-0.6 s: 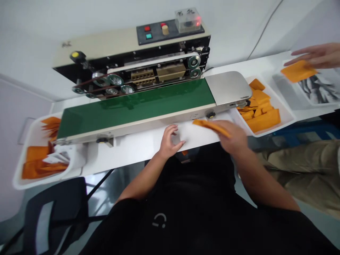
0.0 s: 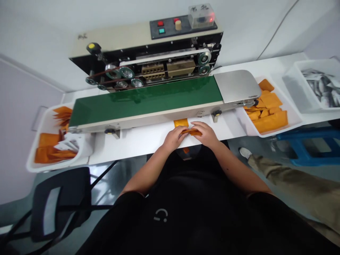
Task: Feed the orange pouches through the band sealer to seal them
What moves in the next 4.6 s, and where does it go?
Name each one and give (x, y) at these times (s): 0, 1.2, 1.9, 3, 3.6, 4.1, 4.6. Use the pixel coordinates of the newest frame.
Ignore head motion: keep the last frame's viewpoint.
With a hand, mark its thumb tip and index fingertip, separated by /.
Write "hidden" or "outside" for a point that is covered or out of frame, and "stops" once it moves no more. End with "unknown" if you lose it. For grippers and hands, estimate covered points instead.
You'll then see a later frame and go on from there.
orange pouch: hidden hidden hidden (194, 127) (204, 116) (223, 69) hidden
left hand: (187, 135)/(189, 130) (191, 137)/(188, 124) (189, 135)/(186, 123) (188, 135)/(186, 125) stops
right hand: (193, 134)/(190, 130) (191, 134)/(193, 125) (192, 133)/(189, 126) (194, 130)/(196, 128) (207, 117)/(209, 100) (224, 72)/(229, 72) unknown

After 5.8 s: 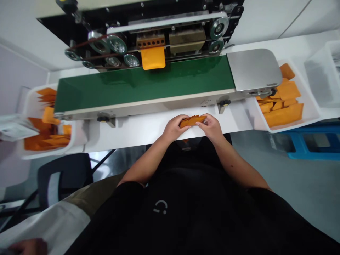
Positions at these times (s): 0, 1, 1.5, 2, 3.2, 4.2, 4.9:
stack of orange pouches: (192, 121) (188, 121) (188, 120) (189, 121) (188, 121) (184, 123) (186, 120)
orange pouch: hidden (235, 60) (224, 53) (215, 48) (147, 58) stops
right hand: (196, 123)/(198, 120) (241, 69)/(242, 71) unknown

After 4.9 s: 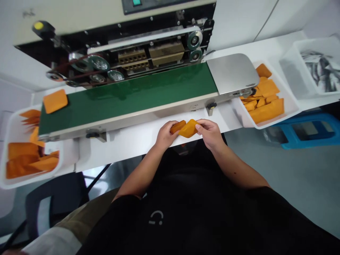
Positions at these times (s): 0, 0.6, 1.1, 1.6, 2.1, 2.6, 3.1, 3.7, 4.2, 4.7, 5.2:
orange pouch: (189, 128) (223, 53) (202, 51) (175, 62) (175, 62) (175, 62) (175, 62) (175, 62) (175, 62) hidden hidden
orange pouch: hidden hidden hidden hidden hidden hidden (187, 120) (190, 128) (218, 61) (208, 53) (181, 61)
right hand: (196, 124)/(195, 126) (223, 63)/(226, 64) (204, 62)/(205, 60) (193, 119)/(193, 116) (185, 128)/(188, 128) (185, 128)/(187, 121) (190, 123)/(194, 116) (193, 126)/(194, 125) (225, 63)/(229, 57) (217, 59)/(219, 54) (207, 66)/(211, 59)

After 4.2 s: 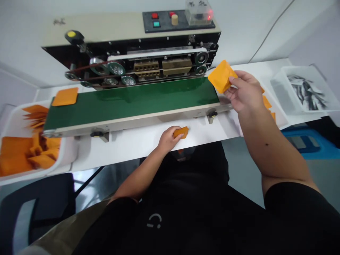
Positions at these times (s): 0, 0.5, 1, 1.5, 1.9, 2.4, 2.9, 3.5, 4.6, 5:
orange pouch: (222, 76) (213, 70) (190, 74) (190, 74) (190, 74) (190, 74) (190, 74) (190, 74) hidden hidden
orange pouch: hidden hidden hidden hidden hidden (193, 127) (192, 133) (217, 76) (128, 85) (128, 85)
right hand: (227, 79)/(231, 75) (219, 74)/(221, 71) (212, 80)/(215, 75) (184, 138)/(181, 130) (189, 133)/(189, 130) (195, 129)/(199, 124) (197, 130)/(198, 127) (227, 80)/(232, 77) (210, 92)/(213, 90) (187, 137)/(187, 128)

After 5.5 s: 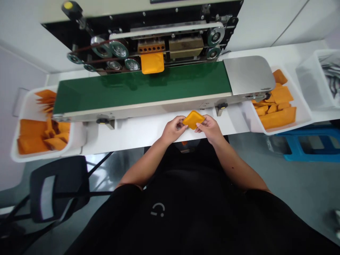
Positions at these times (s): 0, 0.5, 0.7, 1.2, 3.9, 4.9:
orange pouch: (193, 120) (192, 129) (194, 125) (241, 52) (106, 67) (106, 67)
right hand: (195, 124)/(198, 123) (197, 127)/(196, 127) (203, 123)/(202, 125) (245, 64)/(247, 62) (253, 98)/(254, 89) unknown

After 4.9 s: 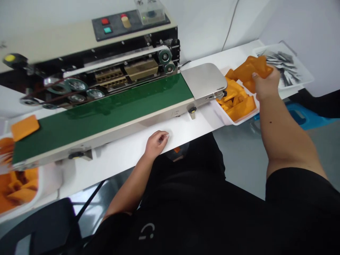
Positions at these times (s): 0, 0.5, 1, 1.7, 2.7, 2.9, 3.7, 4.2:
stack of orange pouches: hidden (173, 133) (169, 134) (170, 135) (168, 133) (167, 132) (166, 134) (166, 135)
orange pouch: hidden hidden hidden hidden hidden hidden (187, 132) (182, 115)
left hand: (167, 137)/(168, 135) (169, 143)/(156, 128) (166, 138)/(162, 130) (169, 140)/(166, 129) (168, 138)/(163, 129) (167, 139)/(163, 131) stops

